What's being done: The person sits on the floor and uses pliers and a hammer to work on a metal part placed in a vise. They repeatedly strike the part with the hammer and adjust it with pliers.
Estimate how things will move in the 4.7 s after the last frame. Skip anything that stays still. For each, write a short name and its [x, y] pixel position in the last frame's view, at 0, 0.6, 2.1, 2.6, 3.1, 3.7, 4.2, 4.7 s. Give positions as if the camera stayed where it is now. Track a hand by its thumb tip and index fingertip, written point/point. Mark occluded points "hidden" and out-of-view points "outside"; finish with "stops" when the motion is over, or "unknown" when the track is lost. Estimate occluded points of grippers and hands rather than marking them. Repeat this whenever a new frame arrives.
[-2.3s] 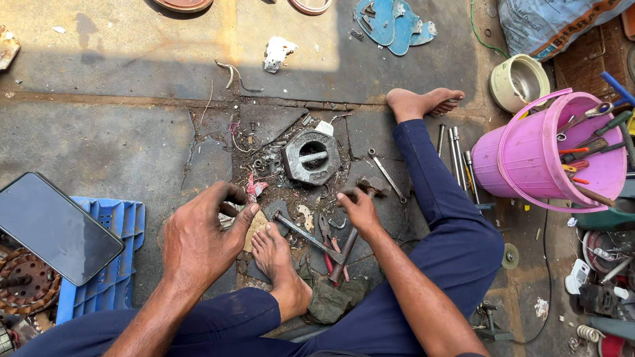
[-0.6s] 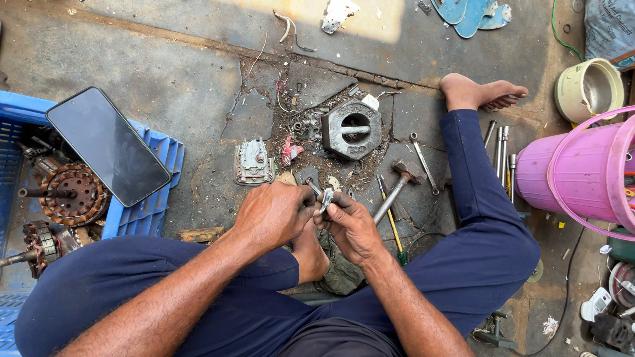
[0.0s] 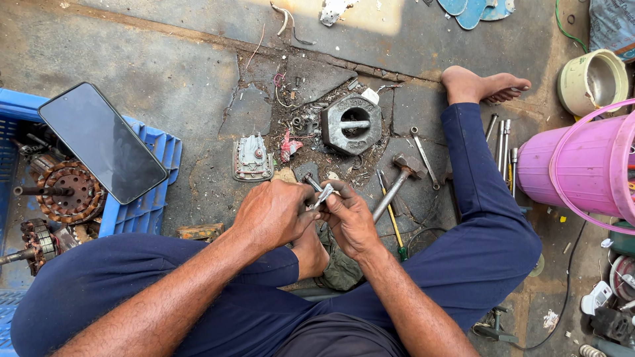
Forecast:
steel chisel with mushroomed head: [314, 183] [314, 183] [314, 183] [314, 183] [314, 183] [323, 198] [294, 137] [307, 117]
small silvery metal piece: [323, 194] [313, 202] [342, 138] [341, 128] [338, 135] stops
left hand: [317, 217]/[307, 203] [311, 220]/[298, 212] [304, 210]/[295, 200] [304, 205]/[299, 190] [303, 203]/[295, 191] [323, 187]/[312, 184] [303, 141]/[295, 133] [317, 120]/[314, 112]
right hand: [330, 196]/[322, 185] [313, 205]/[304, 198] [345, 142]/[347, 133] [339, 135]/[346, 126] [338, 212]/[351, 203] [325, 216]/[318, 204] [336, 153]/[339, 139] [342, 137]/[344, 134]

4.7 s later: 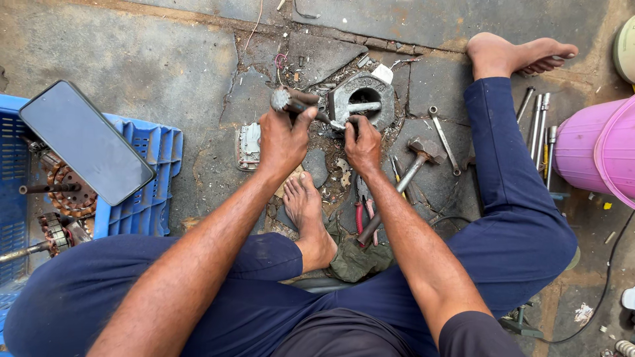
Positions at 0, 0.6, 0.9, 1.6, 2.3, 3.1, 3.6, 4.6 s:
steel chisel with mushroomed head: [301, 108] [309, 99] [321, 98] [334, 94] [357, 87] [369, 87] [366, 90] [360, 90]
left hand: [313, 110]/[309, 101] [329, 99]/[318, 93] [341, 101]/[327, 96] [352, 102]/[337, 89] [358, 101]/[362, 73] [365, 103]/[361, 84] [361, 104]/[360, 83] [361, 106]/[369, 80]
right hand: [348, 124]/[350, 119] [348, 124]/[351, 117] [348, 122]/[352, 117] [348, 119]/[351, 114] [349, 121]/[353, 113] [349, 120]/[353, 116] [347, 120]/[351, 118] [383, 150]/[399, 143]

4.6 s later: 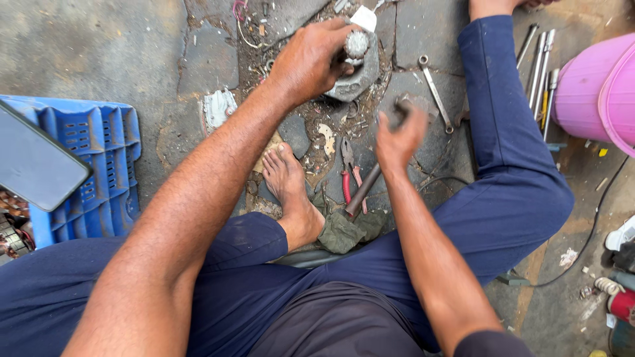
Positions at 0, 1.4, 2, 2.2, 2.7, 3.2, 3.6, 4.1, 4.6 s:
steel chisel with mushroomed head: [352, 51] [358, 52] [361, 40] [366, 45] [364, 45] [364, 55] [362, 55] [358, 56] [355, 56]
metal-handled hammer: [382, 161] [446, 163] [451, 163] outside hidden hidden [455, 197] [467, 289] hidden
left hand: [354, 70]/[363, 36] [362, 63]/[372, 31] [359, 60]/[369, 31] [356, 63]/[367, 27] [359, 67]/[366, 37] [359, 70]/[374, 39] [349, 76]/[370, 48] [349, 76]/[356, 55] [348, 72]/[359, 42]
right hand: [382, 116]/[399, 108] [430, 154]/[454, 93] [435, 148]/[456, 87] [516, 167]/[585, 98] [554, 194]/[621, 118] [512, 180]/[494, 133] [407, 141]/[409, 149] [411, 154]/[412, 154] [467, 176]/[456, 174]

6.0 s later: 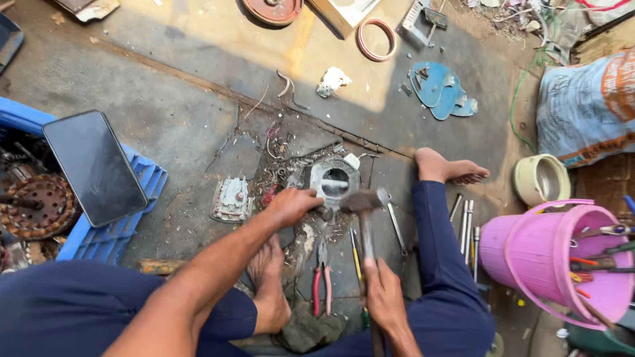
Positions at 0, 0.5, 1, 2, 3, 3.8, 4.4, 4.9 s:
steel chisel with mushroomed head: [295, 188] [311, 151] [197, 146] [200, 136] [207, 128] [135, 122] [142, 92] [158, 131]
metal-handled hammer: [369, 253] [363, 270] [354, 260] stops
small silvery metal piece: hidden hidden hidden hidden [303, 193] [305, 188] [312, 193] [391, 186]
left hand: [316, 189]/[330, 188] [318, 172]/[312, 158] [241, 156]/[228, 143] [198, 131]/[183, 120] [193, 132]/[180, 123] [190, 117]/[178, 109] [194, 107]/[178, 97] [204, 88]/[196, 78]
right hand: [372, 248]/[368, 261] [352, 255]/[354, 262] [343, 260]/[362, 264] [311, 205]/[314, 199] [306, 196]/[307, 191] [312, 190]/[312, 183] [319, 194]/[311, 185] [410, 173]/[401, 171]

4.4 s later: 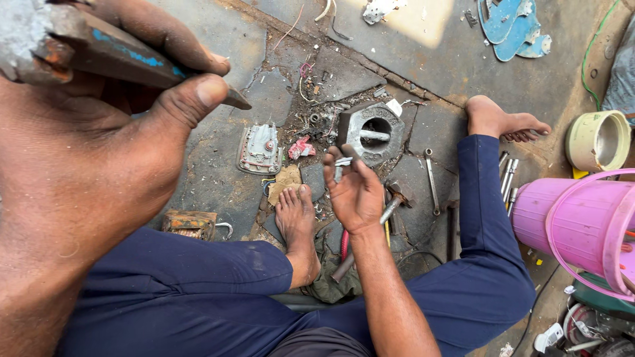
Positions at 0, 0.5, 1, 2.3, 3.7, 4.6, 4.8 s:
steel chisel with mushroomed head: [124, 55] [161, 131] [177, 134] [160, 134] [329, 297] [281, 285] [279, 284]
small silvery metal piece: [343, 162] [426, 151] hidden hidden hidden hidden hidden
left hand: [217, 82]/[190, 65] [234, 47]/[222, 30] [216, 120]/[198, 103] [245, 141]/[219, 125] [313, 289]/[330, 282] [289, 316]/[280, 310] [292, 316]/[280, 312]
right hand: [352, 164]/[343, 153] [453, 140]/[442, 134] [330, 175]/[331, 167] [274, 201]/[270, 187] [362, 99]/[366, 90] [293, 177]/[295, 166] [275, 165]/[285, 161]

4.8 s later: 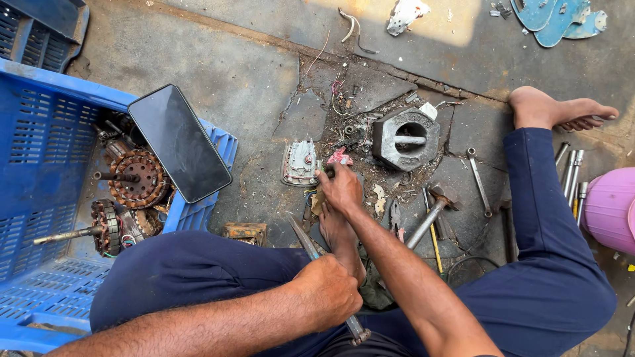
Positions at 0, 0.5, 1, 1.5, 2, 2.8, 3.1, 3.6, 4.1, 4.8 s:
steel chisel with mushroomed head: [325, 277] [328, 276] [325, 278] [323, 266] [321, 262] [315, 262] stops
grey cast metal plate: [301, 163] [301, 163] [409, 140] [407, 139] [404, 139] [400, 141] [399, 143] [400, 143] [408, 138] [409, 139]
left hand: [339, 308]/[327, 304] [338, 307]/[328, 304] [338, 306]/[329, 301] [341, 297]/[348, 279] [342, 293]/[342, 279] [336, 293]/[337, 276] [334, 295]/[337, 277] [334, 297]/[334, 279] [334, 295]/[334, 277] [333, 289]/[331, 274]
right hand: [318, 175]/[327, 171] [309, 170]/[316, 166] [417, 153]/[422, 147] [394, 162]/[417, 150] [378, 162]/[415, 140] [375, 163]/[417, 144] [390, 173]/[418, 156] [398, 167]/[415, 155] [402, 163]/[409, 154] [414, 176]/[425, 160]

